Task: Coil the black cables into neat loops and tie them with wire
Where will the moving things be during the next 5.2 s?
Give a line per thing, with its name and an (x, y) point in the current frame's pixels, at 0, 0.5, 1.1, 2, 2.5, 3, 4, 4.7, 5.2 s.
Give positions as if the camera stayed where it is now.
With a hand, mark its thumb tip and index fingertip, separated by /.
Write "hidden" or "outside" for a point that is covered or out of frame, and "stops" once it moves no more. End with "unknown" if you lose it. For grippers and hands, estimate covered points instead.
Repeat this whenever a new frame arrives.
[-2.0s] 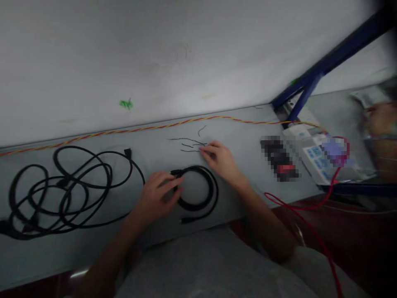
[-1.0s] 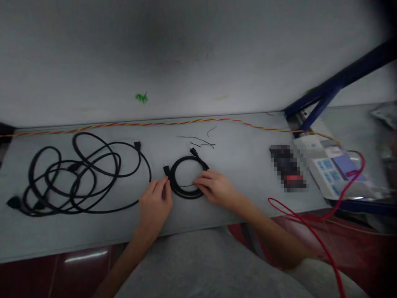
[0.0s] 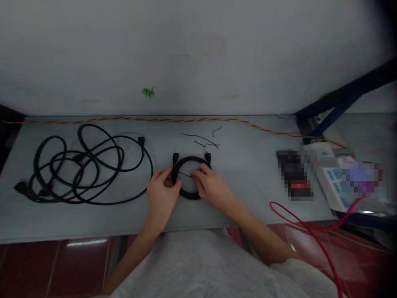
thin black wire tie: (185, 174) (181, 169) (173, 167) (173, 168) hidden hidden hidden hidden hidden
left hand: (177, 178)/(174, 166) (176, 176)/(176, 169) (177, 178)/(178, 172) (172, 177)/(174, 170) (168, 167)/(170, 166) (166, 166)/(168, 164) (175, 176)/(182, 164) (176, 175)/(179, 161) (177, 172)/(174, 167)
right hand: (197, 179)/(190, 177) (186, 172)/(180, 165) (176, 166)/(172, 158) (184, 176)/(175, 168) (184, 175)/(175, 167) (184, 175)/(175, 167) (183, 175)/(176, 171) (186, 173)/(178, 163) (186, 174)/(177, 166)

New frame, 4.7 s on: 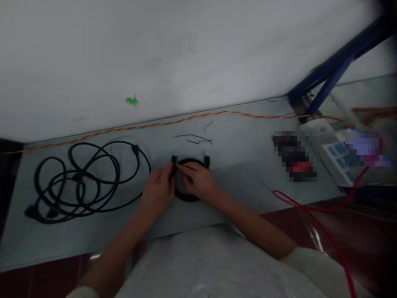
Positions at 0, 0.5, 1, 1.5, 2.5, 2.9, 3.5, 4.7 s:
left hand: (173, 178)/(174, 164) (174, 175)/(170, 170) (173, 173)/(174, 173) (170, 171)/(171, 176) (177, 190)/(174, 182) (177, 187)/(175, 182) (177, 185)/(176, 186) (175, 183)/(174, 173)
right hand: (183, 175)/(174, 166) (183, 175)/(173, 169) (181, 176)/(171, 170) (181, 176)/(171, 171) (206, 179)/(207, 176) (206, 177)/(204, 178) (183, 176)/(180, 175) (174, 170)/(173, 171)

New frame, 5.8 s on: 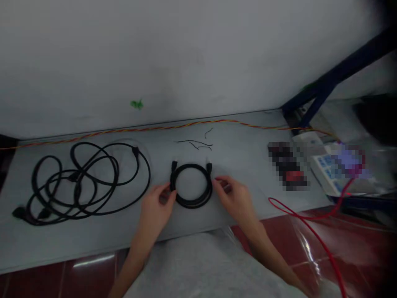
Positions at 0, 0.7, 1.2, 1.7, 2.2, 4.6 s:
black HDMI cable: (191, 185) (208, 178) (208, 180) (208, 179) (225, 174) (235, 157)
black HDMI cable: (99, 181) (99, 181) (99, 181) (99, 181) (99, 181) (106, 162)
left hand: (174, 191)/(172, 184) (184, 178)/(189, 176) (184, 176)/(184, 179) (188, 171)/(184, 173) (186, 175)/(182, 168) (25, 209)/(5, 210)
right hand: (214, 181)/(214, 180) (189, 186)/(191, 184) (189, 186)/(189, 184) (189, 186)/(190, 186) (206, 180)/(206, 179) (147, 152)/(146, 155)

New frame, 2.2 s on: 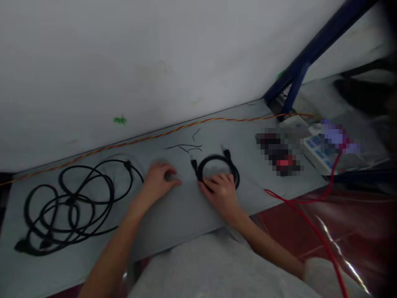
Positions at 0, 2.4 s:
black HDMI cable: (218, 173) (209, 161)
black HDMI cable: (93, 204) (97, 183)
left hand: (181, 181)/(175, 174) (25, 243)/(6, 248)
right hand: (200, 182)/(201, 181) (129, 169)/(129, 171)

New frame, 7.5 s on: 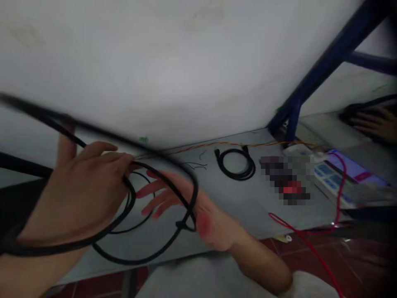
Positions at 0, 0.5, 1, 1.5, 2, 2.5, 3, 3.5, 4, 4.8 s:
black HDMI cable: (146, 199) (185, 201) (204, 192) (201, 201) (179, 203) (177, 204) (174, 200) (178, 204) (176, 204) (172, 215)
black HDMI cable: (127, 203) (127, 203) (127, 203) (108, 202) (84, 198) (92, 195) stops
left hand: (135, 168)/(133, 176) (181, 185)/(180, 173) (165, 268)/(176, 229) (154, 208)/(156, 196) (130, 195)/(129, 187) (170, 215)/(172, 214) (143, 196)/(146, 191) (168, 194)/(172, 185) (164, 193)/(166, 181) (145, 223)/(157, 218)
right hand: (196, 221)/(140, 178) (211, 162)/(196, 165) (227, 158)/(221, 160) (211, 165)/(207, 170) (187, 170)/(185, 176) (189, 174)/(186, 172) (202, 175)/(199, 172) (192, 178)/(188, 176) (186, 193)/(179, 186) (162, 189)/(154, 189)

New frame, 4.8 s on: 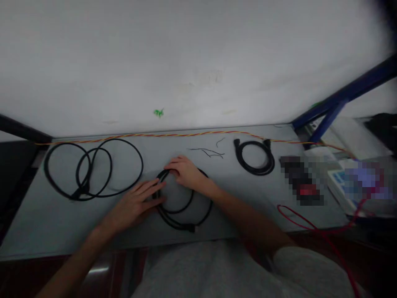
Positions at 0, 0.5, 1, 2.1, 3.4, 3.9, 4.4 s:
black HDMI cable: (182, 199) (177, 199) (186, 194) (190, 203) (192, 203) (192, 202) (193, 199)
left hand: (153, 205)/(166, 201) (177, 232)/(182, 230) (200, 210)/(204, 199) (187, 189)/(192, 179) (184, 179)/(188, 167) (185, 179)/(189, 175) (172, 172)/(179, 166)
right hand: (172, 171)/(163, 170) (202, 174)/(198, 172) (218, 194)/(214, 184) (229, 189)/(226, 175) (205, 181)/(195, 177) (202, 180)/(197, 178) (208, 177)/(201, 171)

